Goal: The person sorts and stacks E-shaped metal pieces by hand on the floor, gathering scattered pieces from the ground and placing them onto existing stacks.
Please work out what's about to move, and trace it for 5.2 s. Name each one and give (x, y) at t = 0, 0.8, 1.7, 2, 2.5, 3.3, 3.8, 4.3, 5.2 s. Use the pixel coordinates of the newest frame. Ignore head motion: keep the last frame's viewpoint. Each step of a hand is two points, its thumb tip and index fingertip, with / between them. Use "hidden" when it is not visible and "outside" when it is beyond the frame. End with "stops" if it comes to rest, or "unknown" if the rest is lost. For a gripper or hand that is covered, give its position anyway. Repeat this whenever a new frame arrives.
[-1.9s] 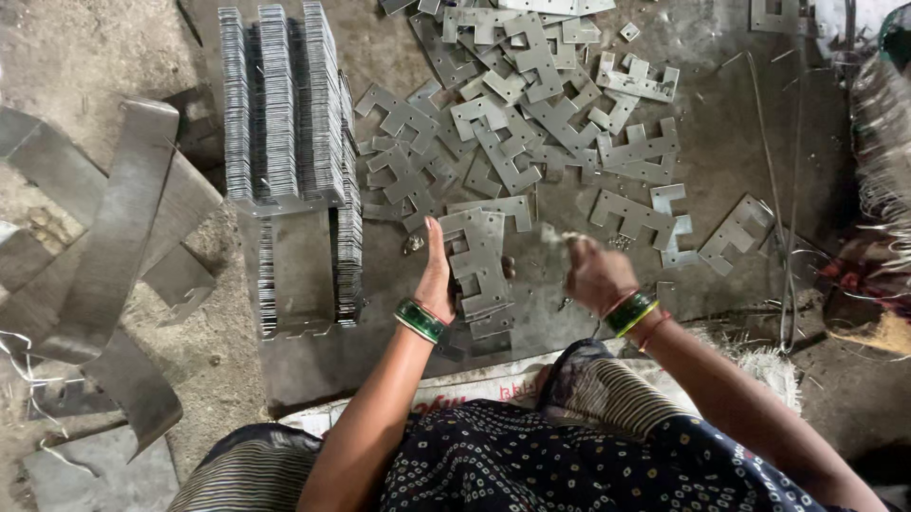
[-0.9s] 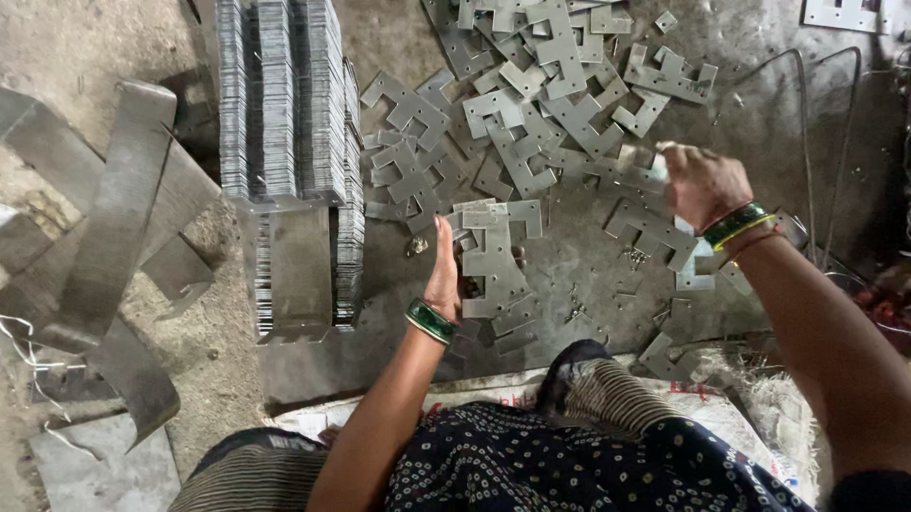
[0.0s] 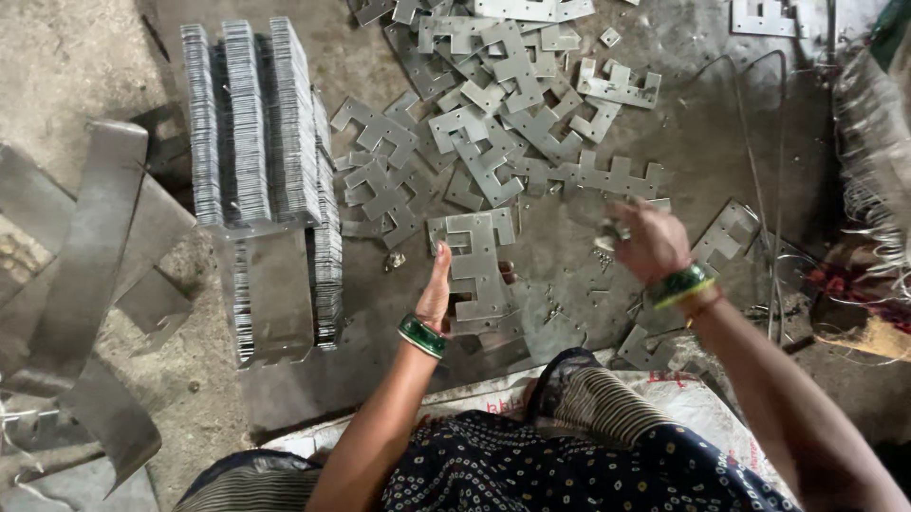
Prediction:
bunch of E-shaped metal plates: (477, 270) (465, 269) (442, 271) (459, 273) (441, 284) (460, 287) (466, 300) (443, 263) (453, 268)
left hand: (440, 241)/(495, 248) (449, 260)/(461, 253) (433, 266)/(445, 257) (431, 239)/(455, 239) (418, 265)/(444, 256) (443, 257)/(458, 251) (446, 251)/(462, 248) (392, 244)/(438, 229) (422, 257)/(447, 249)
right hand: (609, 238)/(605, 213) (583, 223)/(566, 204) (557, 124)/(550, 100) (517, 164)/(525, 128) (565, 136)/(561, 99) (560, 178)/(567, 138) (536, 208)/(530, 177) (564, 209)/(546, 175) (504, 148)/(515, 116)

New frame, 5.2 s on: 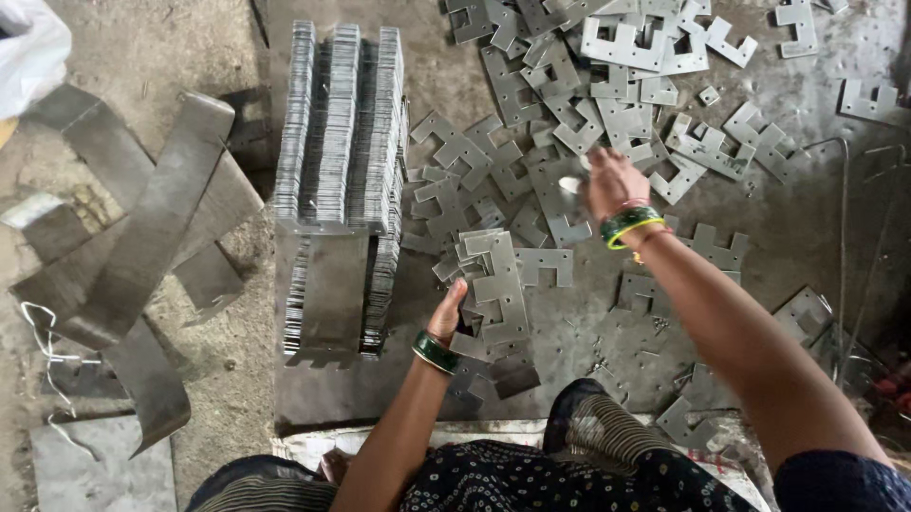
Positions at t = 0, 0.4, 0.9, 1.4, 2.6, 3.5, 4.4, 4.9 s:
bunch of E-shaped metal plates: (492, 292) (495, 294) (498, 303) (495, 305) (481, 306) (458, 317) (437, 304) (465, 315)
left hand: (465, 275)/(490, 270) (477, 278)/(495, 276) (457, 265)/(492, 258) (447, 273)/(485, 267) (438, 277)/(479, 273) (397, 291)/(442, 281) (375, 281)/(410, 253) (411, 293)/(449, 273)
right hand: (570, 183)/(588, 153) (634, 234)/(635, 206) (571, 261)/(604, 241) (631, 245)/(625, 234) (577, 234)/(570, 201) (550, 195)/(516, 180) (524, 347)/(502, 322) (589, 301)/(592, 271)

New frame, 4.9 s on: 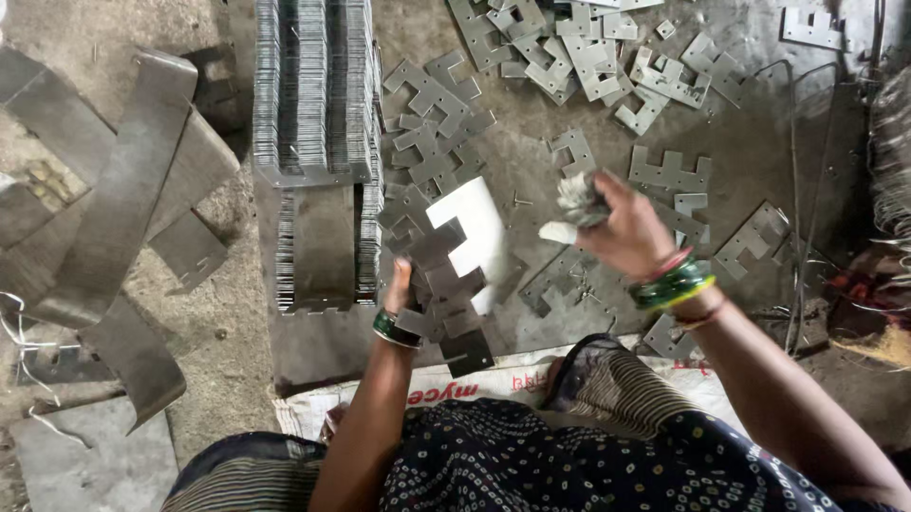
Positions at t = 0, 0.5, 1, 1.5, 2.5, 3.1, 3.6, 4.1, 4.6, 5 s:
bunch of E-shaped metal plates: (453, 273) (466, 272) (487, 266) (539, 247) (527, 257) (524, 258) (537, 248) (530, 251) (535, 261) (535, 267)
left hand: (398, 254)/(432, 235) (425, 250)/(463, 238) (478, 256)/(488, 246) (512, 275)/(515, 235) (487, 228)/(487, 190) (474, 208)/(501, 191) (535, 269)/(534, 259) (516, 232)/(516, 218) (483, 239)/(491, 207) (480, 245)/(507, 233)
right hand: (572, 241)/(572, 211) (600, 240)/(584, 227) (520, 264)/(523, 223) (533, 272)/(574, 210) (545, 288)/(572, 234) (537, 285)/(558, 222) (540, 283)/(553, 227) (533, 280)/(578, 217) (539, 294)/(569, 227) (549, 300)/(571, 236)

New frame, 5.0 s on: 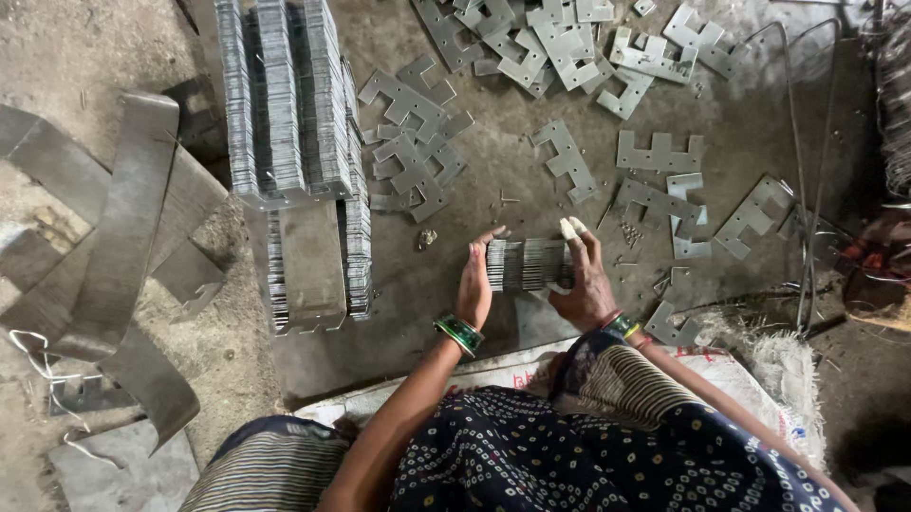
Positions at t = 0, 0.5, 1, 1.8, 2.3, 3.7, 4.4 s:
bunch of E-shaped metal plates: (527, 265) (539, 261) (334, 239) (305, 222) (301, 231) stops
left hand: (475, 245)/(503, 230) (522, 249)/(509, 221) (334, 212)/(307, 174) (220, 187)/(270, 166) (182, 190)/(221, 162) (448, 211)/(409, 185) (458, 240)/(412, 209)
right hand: (551, 293)/(567, 227) (563, 277)/(554, 227) (402, 237)/(386, 178) (350, 249)/(378, 167) (531, 199)/(514, 156) (456, 181)/(435, 141) (718, 211)/(754, 200)

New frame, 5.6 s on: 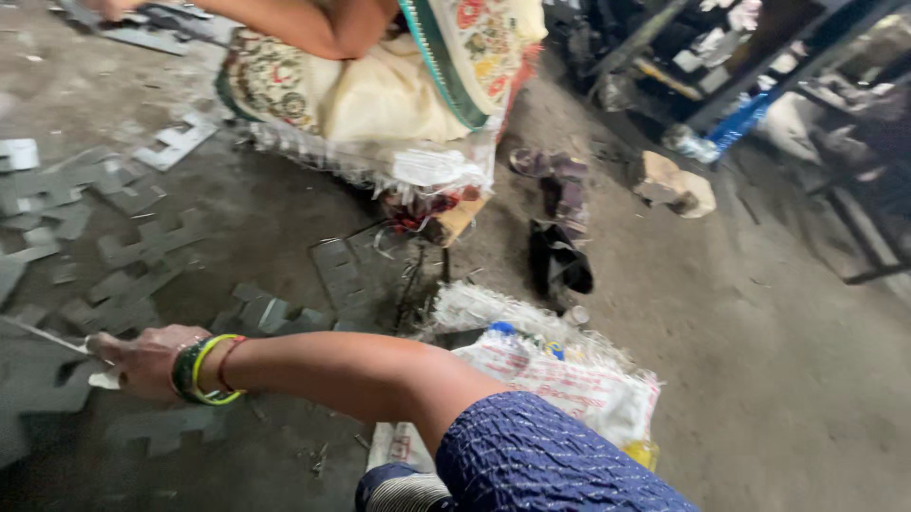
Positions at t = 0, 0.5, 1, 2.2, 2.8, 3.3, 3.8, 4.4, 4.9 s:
hooked metal rod: (36, 331) (190, 305) (231, 303) (198, 359) (166, 199) (237, 245) stops
small bunch of E-shaped metal plates: hidden hidden hidden hidden hidden hidden outside (109, 472) (144, 464)
E-shaped metal plate: hidden hidden hidden hidden hidden hidden hidden (206, 353) (181, 402)
right hand: (112, 381)/(89, 352) (299, 371)/(294, 337) (307, 361)/(303, 316) (369, 294)/(343, 288) (265, 249)/(253, 217) (380, 322)/(360, 277) (189, 378)/(163, 367) (239, 348)/(223, 342) (231, 382)/(205, 374)

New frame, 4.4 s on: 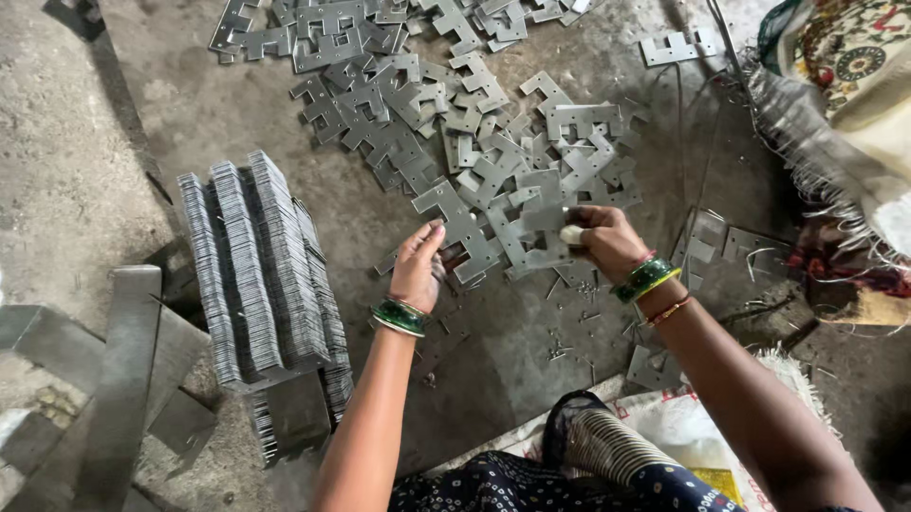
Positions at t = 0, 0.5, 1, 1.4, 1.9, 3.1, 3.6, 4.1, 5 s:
small bunch of E-shaped metal plates: (455, 230) (470, 244) (364, 256) (373, 275) (314, 284) (491, 311) (479, 324) (483, 329) (449, 300)
E-shaped metal plate: (544, 213) (516, 230) (473, 249) (450, 240) hidden hidden hidden hidden hidden
left hand: (438, 228)/(444, 226) (465, 237)/(472, 235) (367, 256)/(352, 236) (401, 293)/(377, 266) (356, 291)/(331, 275) (486, 302)/(472, 281) (473, 308)/(463, 301) (485, 318)/(472, 301) (396, 283)/(439, 285)
right hand: (564, 230)/(557, 217) (550, 247)/(541, 227) (501, 263)/(495, 248) (470, 267)/(464, 246) (455, 290)/(451, 265) (616, 278)/(596, 240) (601, 251)/(589, 241) (512, 234)/(521, 212) (501, 190)/(481, 169)

